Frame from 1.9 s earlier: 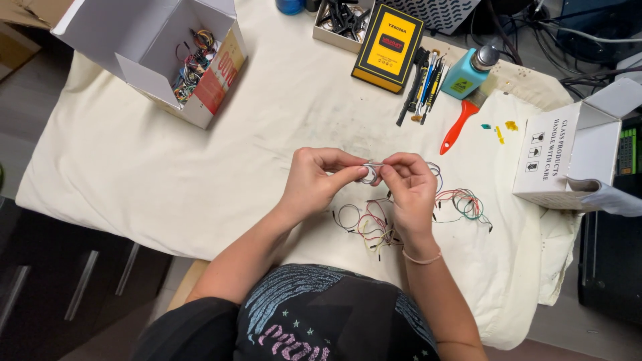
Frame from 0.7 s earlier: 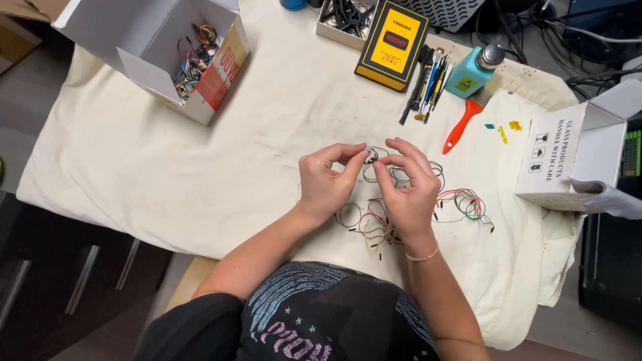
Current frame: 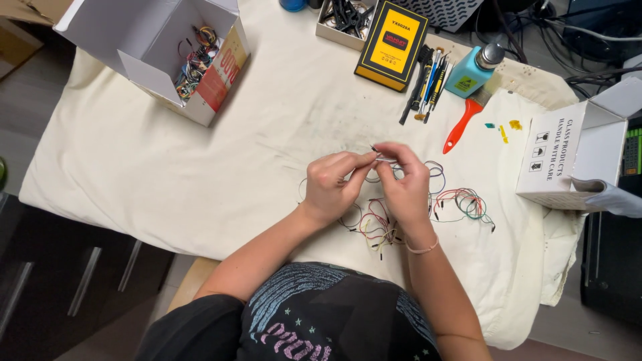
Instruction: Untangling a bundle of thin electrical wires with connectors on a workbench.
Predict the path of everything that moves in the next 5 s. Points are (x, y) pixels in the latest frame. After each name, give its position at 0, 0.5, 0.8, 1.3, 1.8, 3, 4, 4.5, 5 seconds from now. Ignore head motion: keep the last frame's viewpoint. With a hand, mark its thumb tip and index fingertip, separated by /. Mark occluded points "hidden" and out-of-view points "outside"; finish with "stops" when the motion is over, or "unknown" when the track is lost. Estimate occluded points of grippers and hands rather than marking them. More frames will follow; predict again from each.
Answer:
white and purple jumper wire: (379, 159) (377, 168) (377, 167) (365, 153) (378, 151) (377, 160) (378, 168) (380, 162) (373, 168)
left hand: (371, 159)/(377, 157) (370, 157)/(375, 151) (369, 158)/(374, 156) (353, 147)/(355, 146) (365, 156)/(367, 158) (365, 160)/(366, 157) (370, 162)/(374, 161) (368, 163)/(373, 160) (364, 170)/(369, 162)
right hand: (379, 158)/(385, 142) (379, 158)/(366, 154) (389, 150)/(381, 151) (408, 161)/(392, 158) (376, 157)/(393, 139) (374, 161)/(369, 164) (381, 172)/(383, 162) (383, 165)/(394, 149) (381, 165)/(382, 158)

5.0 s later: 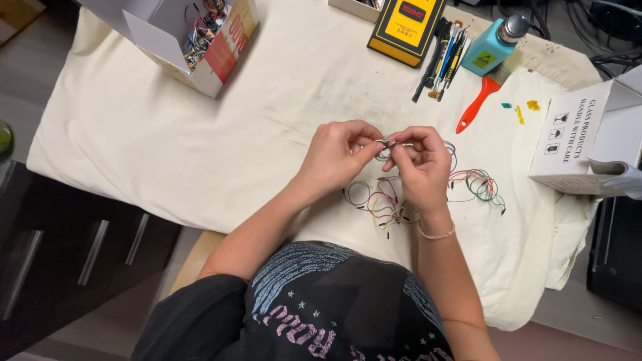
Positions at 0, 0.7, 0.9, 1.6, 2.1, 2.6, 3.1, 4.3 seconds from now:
white and purple jumper wire: (386, 145) (386, 148) (382, 148) (381, 139) (379, 140) (361, 135) (368, 136) hidden
left hand: (376, 147)/(382, 139) (390, 156)/(392, 141) (385, 152)/(386, 142) (369, 143)/(375, 135) (369, 147)/(368, 140) (357, 137)/(362, 133) (364, 134)/(368, 127) unknown
right hand: (394, 144)/(396, 136) (391, 146)/(395, 142) (388, 149)/(391, 143) (380, 140)/(385, 130) (379, 142)/(384, 128) (370, 136)/(364, 123) (373, 140)/(372, 126) (333, 162)/(336, 159)

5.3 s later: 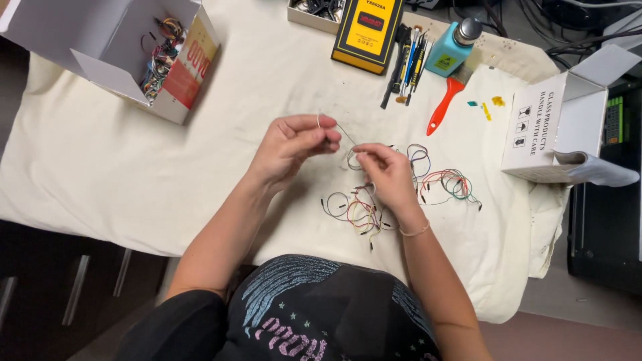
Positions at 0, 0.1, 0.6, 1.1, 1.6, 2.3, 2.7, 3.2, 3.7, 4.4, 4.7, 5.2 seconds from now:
white jumper wire: (339, 128) (326, 130) (364, 180) (334, 152) (348, 180) (351, 173) (352, 164) (354, 157) (354, 152) (349, 154) (346, 148) (340, 138)
left hand: (324, 136)/(332, 126) (315, 115)/(319, 106) (338, 194)/(349, 196) (337, 134)/(339, 124) (345, 194)/(352, 188) (347, 180)/(354, 174) (353, 171)/(356, 163) (351, 155)/(353, 151) (350, 150)/(350, 146) (347, 147)/(344, 143) (340, 141)/(337, 139) (336, 133)/(336, 129)
right hand: (359, 157)/(357, 149) (352, 175)/(348, 166) (403, 167)/(388, 162) (335, 190)/(335, 197) (364, 157)/(360, 156) (356, 171)/(352, 161) (357, 162)/(359, 153) (363, 151)/(365, 148) (353, 148)/(354, 137) (349, 161)/(346, 152) (351, 157)/(351, 150) (353, 152)/(351, 141)

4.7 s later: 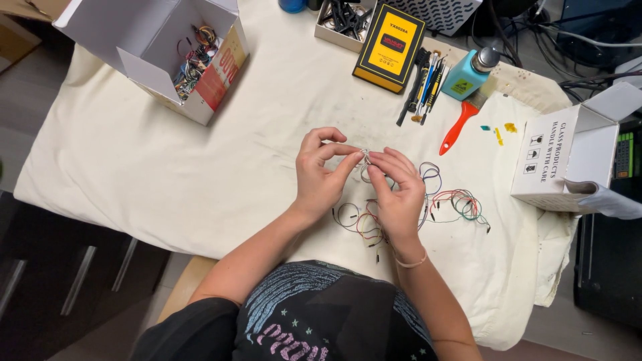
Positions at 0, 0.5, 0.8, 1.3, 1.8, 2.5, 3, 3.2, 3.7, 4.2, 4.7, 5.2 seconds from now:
white jumper wire: (365, 158) (361, 148) (366, 149) (361, 153) (362, 164) (342, 158) hidden hidden hidden hidden hidden hidden
gray-brown jumper wire: (367, 174) (367, 174) (367, 174) (367, 174) (367, 174) (367, 174) (367, 174) (367, 174) (373, 162) (391, 146) (375, 169) (363, 161)
left hand: (360, 151)/(357, 148) (357, 143)/(357, 139) (360, 150)/(359, 145) (357, 147)/(357, 145) (357, 164)/(359, 163) (335, 147)/(334, 147) (174, 30)/(176, 23) (178, 58)/(183, 59) (365, 163)/(369, 147) (359, 160)/(363, 156) (368, 172)/(376, 158) (349, 143)/(355, 144)
right hand: (369, 167)/(369, 160) (370, 163)/(369, 152) (375, 152)/(380, 134) (366, 159)/(364, 148) (370, 162)/(362, 160) (351, 173)/(352, 141) (417, 142)/(420, 120) (407, 165)/(408, 155) (376, 158)/(377, 157) (418, 139)/(414, 139) (390, 162)/(395, 153) (366, 172)/(357, 175)

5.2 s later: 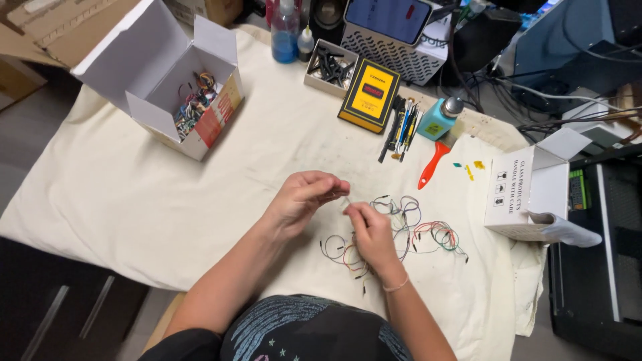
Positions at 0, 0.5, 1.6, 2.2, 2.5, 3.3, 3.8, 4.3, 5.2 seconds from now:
gray-brown jumper wire: (347, 199) (348, 204) (355, 240) (354, 228) (338, 212) (356, 228) (360, 221) (354, 220) (354, 225)
left hand: (335, 182)/(340, 182) (331, 183)/(340, 178) (347, 249)/(358, 249) (349, 240)/(345, 248) (344, 210)/(351, 207) (352, 229)/(356, 239) (355, 221)/(359, 220) (346, 221)/(345, 232) (352, 222)/(359, 219)
right hand: (351, 208)/(343, 211) (366, 237)/(361, 232) (363, 238)/(359, 235) (366, 220)/(358, 217) (347, 238)/(341, 231) (363, 226)/(359, 221) (366, 223)/(370, 211) (359, 226)/(359, 210) (357, 227)/(350, 228)

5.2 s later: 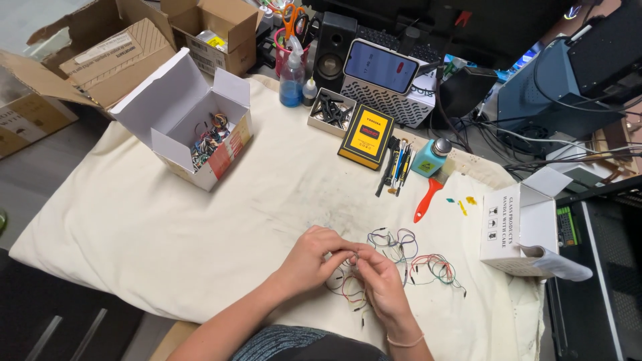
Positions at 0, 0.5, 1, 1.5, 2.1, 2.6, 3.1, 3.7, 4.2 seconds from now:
gray-brown jumper wire: (353, 257) (360, 255) (357, 256) (357, 259) (357, 258) (355, 259) (238, 133) hidden hidden
left hand: (351, 253)/(358, 251) (354, 259)/(356, 261) (355, 254)/(358, 252) (356, 255)/(357, 255) (352, 255)/(351, 256) (347, 252)/(354, 249) (232, 131)/(235, 129) (327, 192)/(323, 174) (371, 225)/(370, 224)
right hand: (356, 259)/(349, 260) (363, 250)/(375, 246) (358, 257)/(354, 249) (349, 272)/(358, 270) (364, 257)/(360, 262) (365, 253)/(350, 258) (365, 258)/(354, 256) (422, 253)/(436, 240) (426, 241)/(435, 226)

